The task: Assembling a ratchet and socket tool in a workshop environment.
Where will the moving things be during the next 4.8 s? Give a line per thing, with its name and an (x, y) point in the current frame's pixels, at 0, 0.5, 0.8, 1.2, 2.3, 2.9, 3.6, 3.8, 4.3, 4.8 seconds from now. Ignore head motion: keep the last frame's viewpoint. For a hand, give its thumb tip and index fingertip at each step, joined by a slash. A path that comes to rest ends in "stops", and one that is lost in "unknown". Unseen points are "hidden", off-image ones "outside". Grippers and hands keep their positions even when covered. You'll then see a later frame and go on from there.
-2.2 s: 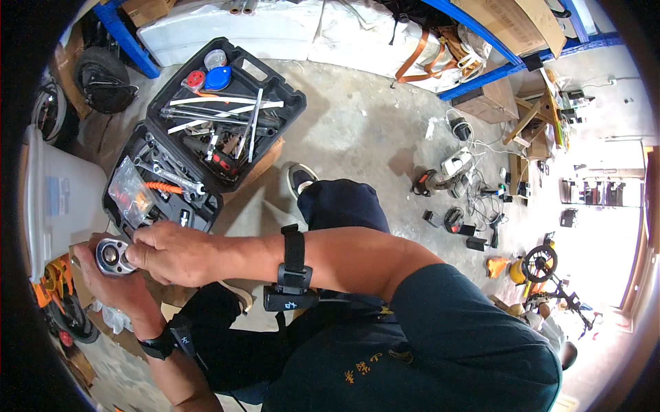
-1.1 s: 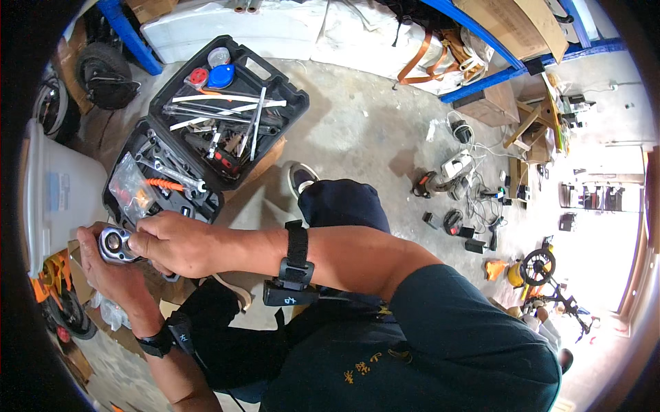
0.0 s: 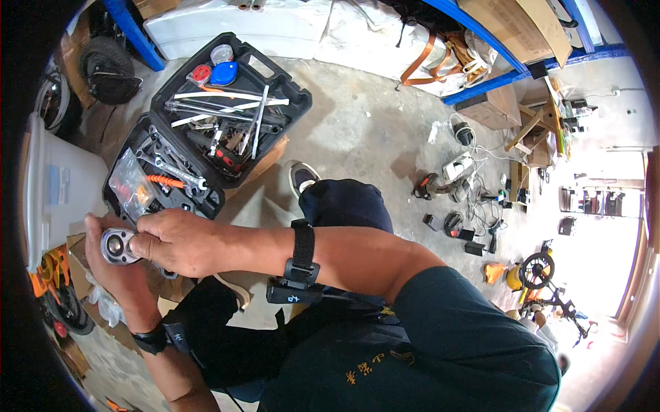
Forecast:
chrome ratchet wrench with red and black handle: (160, 250) (161, 252) (174, 251) (156, 246) (177, 234) (177, 237) (179, 233) (178, 235) stops
chrome socket: hidden hidden hidden hidden (115, 211) (119, 213) (120, 209) (118, 216) (121, 218) (128, 223)
left hand: (88, 224)/(110, 231) (105, 221)/(110, 222) (104, 223)/(100, 216) (91, 218)/(113, 221) (104, 214)/(109, 192) (101, 216)/(110, 195) (104, 212)/(115, 189) (100, 213)/(112, 191) (104, 213)/(116, 194) (110, 217)/(126, 203)
right hand: (134, 244)/(152, 248) (135, 245)/(153, 250) (135, 226)/(152, 251) (133, 232)/(154, 246) (147, 196)/(155, 231) (143, 200)/(155, 233) (149, 194)/(156, 227) (147, 200)/(155, 229) (145, 208)/(161, 234) (143, 207)/(164, 241)

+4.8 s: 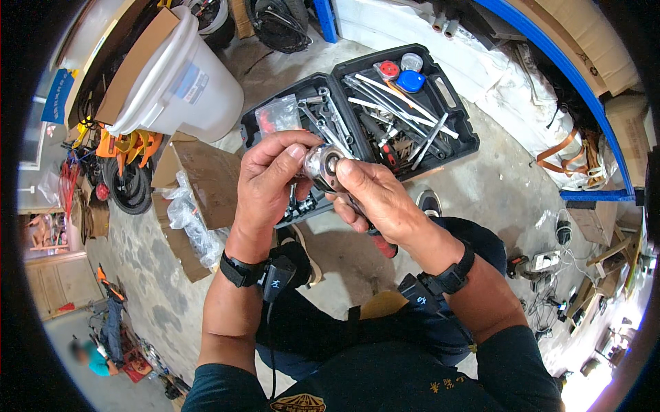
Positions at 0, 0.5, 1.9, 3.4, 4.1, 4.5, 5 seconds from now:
left hand: (294, 145)/(315, 143) (292, 146)/(315, 141) (295, 159)/(312, 144) (303, 157)/(310, 144) (307, 158)/(314, 139) (301, 148)/(319, 148) (305, 156)/(314, 147)
right hand: (341, 159)/(332, 197) (344, 155)/(331, 194) (355, 151)/(335, 196) stops

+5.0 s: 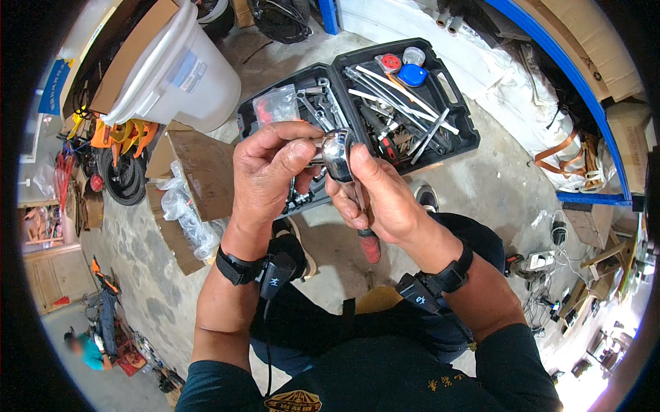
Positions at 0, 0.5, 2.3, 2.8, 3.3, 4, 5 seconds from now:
chrome ratchet wrench with red and black handle: (358, 201) (360, 191) (375, 309) (372, 293) (372, 300) (368, 302) (409, 273)
chrome socket: (313, 151) (289, 173) hidden hidden hidden hidden hidden
left hand: (306, 146)/(315, 137) (309, 208)/(310, 159) (336, 233)/(355, 256) (330, 232)/(339, 250) (323, 235)/(332, 252) (333, 246)/(339, 258) (357, 259)/(363, 279)
right hand: (360, 142)/(332, 191) (321, 189)/(332, 190) (363, 277)/(352, 290) (349, 272)/(346, 278) (347, 275)/(345, 281) (338, 290)/(346, 294) (364, 317)/(373, 289)

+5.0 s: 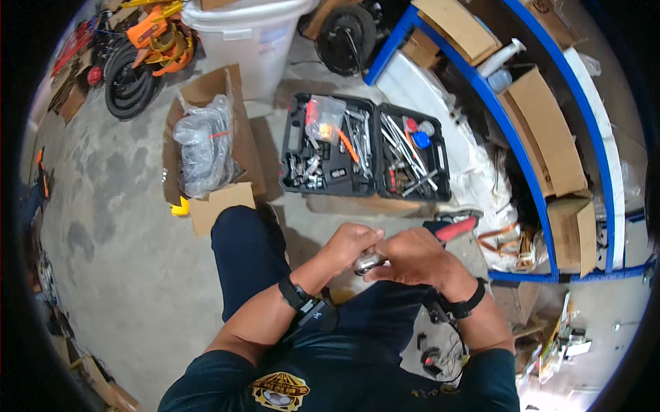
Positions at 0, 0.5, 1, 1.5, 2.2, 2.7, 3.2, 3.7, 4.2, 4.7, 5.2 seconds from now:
chrome ratchet wrench with red and black handle: (415, 244) (384, 251) (366, 266) (383, 263) (409, 234) (398, 183) (399, 183) (394, 175) (392, 177) (395, 176) (395, 172)
chrome socket: hidden (359, 231) (356, 244) (356, 244) hidden hidden hidden hidden hidden hidden hidden
left hand: (377, 228)/(371, 249) (363, 210)/(362, 230) (369, 222)/(367, 242) (368, 222)/(364, 236) (373, 215)/(362, 228) (382, 144)/(372, 164) (372, 144)/(364, 159) (353, 132)/(351, 150) (356, 127)/(354, 146) (357, 160)/(361, 149) (361, 180)/(360, 166)
right hand: (370, 278)/(377, 259) (359, 251)/(362, 259) (344, 270)/(348, 272) (347, 273)/(359, 261) (367, 265)/(383, 248) (381, 178)/(373, 195) (369, 176)/(373, 185) (368, 154)/(367, 174) (373, 150)/(365, 175) (376, 148)/(369, 170) (374, 162)/(377, 174)

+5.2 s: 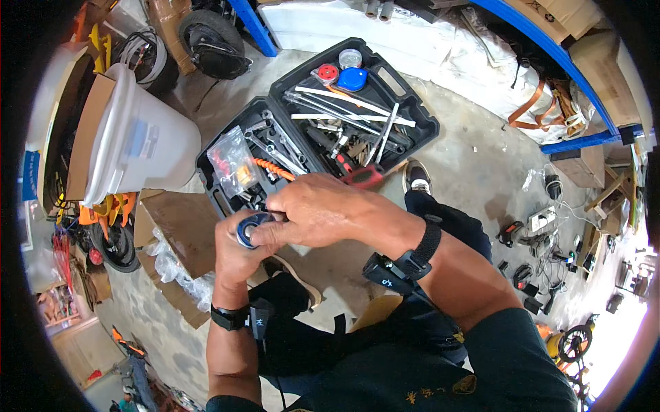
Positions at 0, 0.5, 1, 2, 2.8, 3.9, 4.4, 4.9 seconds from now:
chrome ratchet wrench with red and black handle: (309, 204) (294, 187) (279, 217) (301, 168) (255, 247) (252, 169) (278, 174) (254, 219)
left hand: (283, 242)/(271, 225) (269, 228)/(252, 222) (234, 211)/(224, 214) (313, 246)/(306, 240) (232, 188)/(224, 188) (237, 211)/(218, 214) (298, 237)/(295, 232) (274, 215)/(269, 208)
right hand: (260, 239)/(294, 219) (307, 177)/(305, 155) (301, 230)/(310, 215) (300, 118)/(311, 88) (286, 265)/(248, 265) (283, 185)/(290, 158) (273, 141)/(261, 174) (275, 149)/(251, 193)

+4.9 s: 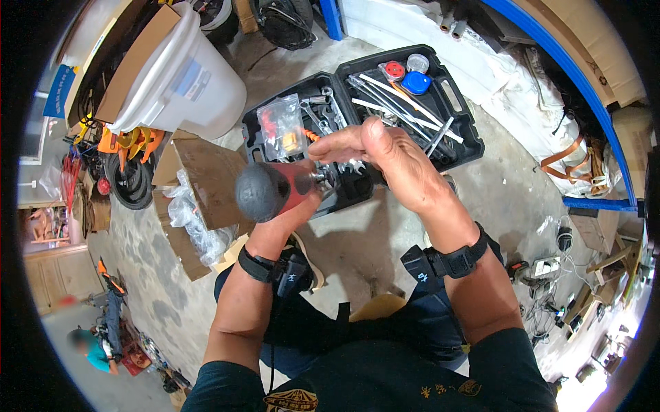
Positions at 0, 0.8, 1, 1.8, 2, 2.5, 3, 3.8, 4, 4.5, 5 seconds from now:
chrome ratchet wrench with red and black handle: (294, 185) (334, 191) (324, 158) (338, 139) (306, 178) (311, 208) (285, 109) (280, 207) (260, 198) (319, 208) (284, 103)
left hand: (315, 187)/(312, 179) (297, 174)/(295, 167) (286, 163)/(279, 150) (337, 218)/(336, 209) (334, 196)/(335, 182) (282, 148)/(275, 143) (256, 144)/(245, 139) (320, 190)/(327, 164) (311, 170)/(304, 163) (296, 163)/(289, 157) (261, 140)/(249, 139)
right hand: (379, 117)/(318, 155) (356, 122)/(330, 157) (348, 131)/(339, 163) (363, 111)/(332, 139) (337, 162)/(303, 172) (346, 140)/(322, 167) (333, 135)/(332, 138) (354, 153)/(302, 177) (384, 113)/(330, 140) (396, 101)/(341, 135) (350, 120)/(339, 134)

